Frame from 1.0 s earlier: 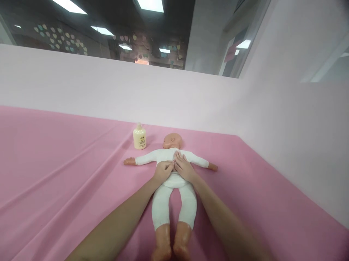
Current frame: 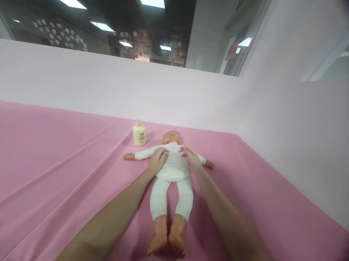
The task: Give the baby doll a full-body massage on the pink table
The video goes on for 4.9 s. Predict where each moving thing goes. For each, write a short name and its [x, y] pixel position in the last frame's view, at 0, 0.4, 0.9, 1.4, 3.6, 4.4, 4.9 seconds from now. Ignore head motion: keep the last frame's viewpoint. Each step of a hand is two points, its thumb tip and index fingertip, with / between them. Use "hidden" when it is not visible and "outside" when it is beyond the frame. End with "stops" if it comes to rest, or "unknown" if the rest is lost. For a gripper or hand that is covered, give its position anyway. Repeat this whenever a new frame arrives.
left hand: [166, 151]/[169, 153] [171, 158]/[172, 149] stops
right hand: [185, 148]/[179, 149] [169, 166]/[174, 150] [171, 186]/[166, 179] [172, 165]/[168, 166] [175, 169]/[164, 156] [171, 161]/[178, 148] [173, 169]/[174, 160]

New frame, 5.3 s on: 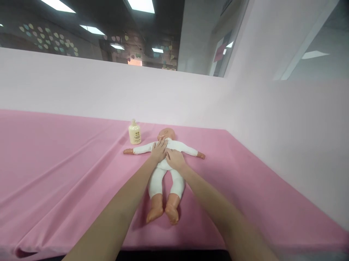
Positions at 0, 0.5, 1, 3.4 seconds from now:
left hand: [167, 149]/[168, 140] [167, 151]/[169, 144] [157, 148]/[154, 144] [164, 161]/[163, 154]
right hand: [168, 155]/[167, 155] [165, 149]/[169, 142] [180, 150]/[184, 146] [177, 164]/[182, 157]

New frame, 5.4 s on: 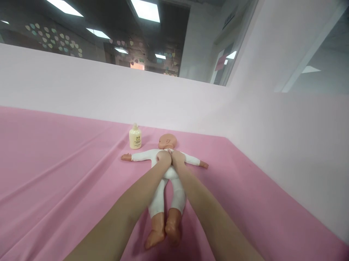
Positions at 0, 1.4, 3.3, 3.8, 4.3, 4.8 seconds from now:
left hand: [171, 157]/[168, 159] [147, 153]/[143, 152] [166, 164]/[168, 156] [166, 163]/[167, 154] [166, 162]/[168, 155] [170, 159]/[172, 150]
right hand: [169, 149]/[173, 155] [190, 157]/[191, 159] [184, 156]/[187, 152] [167, 161]/[168, 152] [166, 171]/[162, 163] [166, 171]/[162, 164]

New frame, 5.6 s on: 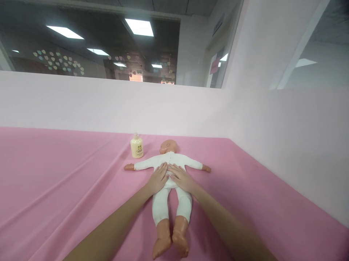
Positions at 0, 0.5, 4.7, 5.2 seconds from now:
left hand: [167, 175]/[168, 165] [166, 176]/[169, 166] [170, 170]/[170, 171] [170, 167]/[170, 168]
right hand: [171, 175]/[166, 168] [182, 162]/[184, 158] [178, 169]/[173, 171] [177, 167]/[173, 167]

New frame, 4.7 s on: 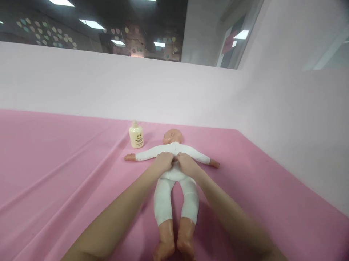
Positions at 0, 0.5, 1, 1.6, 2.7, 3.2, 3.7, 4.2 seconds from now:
left hand: [173, 163]/[173, 164] [173, 160]/[173, 161] [172, 159]/[174, 160] [172, 156]/[171, 159] [173, 155]/[173, 153] [172, 154]/[173, 150] [169, 175]/[165, 168] [165, 179]/[166, 174]
right hand: [182, 162]/[176, 163] [181, 160]/[176, 159] [182, 158]/[177, 157] [177, 156]/[176, 158] [179, 154]/[177, 153] [180, 155]/[176, 151] [186, 169]/[181, 166] [184, 175]/[182, 172]

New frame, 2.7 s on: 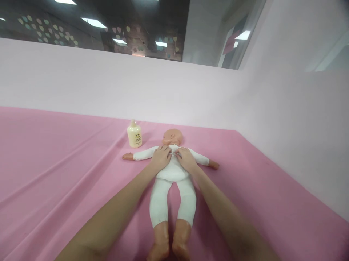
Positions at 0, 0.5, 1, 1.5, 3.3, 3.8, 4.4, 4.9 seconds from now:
left hand: [171, 155]/[171, 153] [171, 154]/[172, 150] [166, 175]/[163, 168] [163, 180]/[164, 174] [162, 168]/[164, 167] [163, 163]/[166, 162] [162, 161]/[165, 161] [162, 156]/[167, 156]
right hand: [177, 154]/[175, 153] [178, 155]/[174, 151] [184, 169]/[179, 167] [182, 176]/[179, 172] unknown

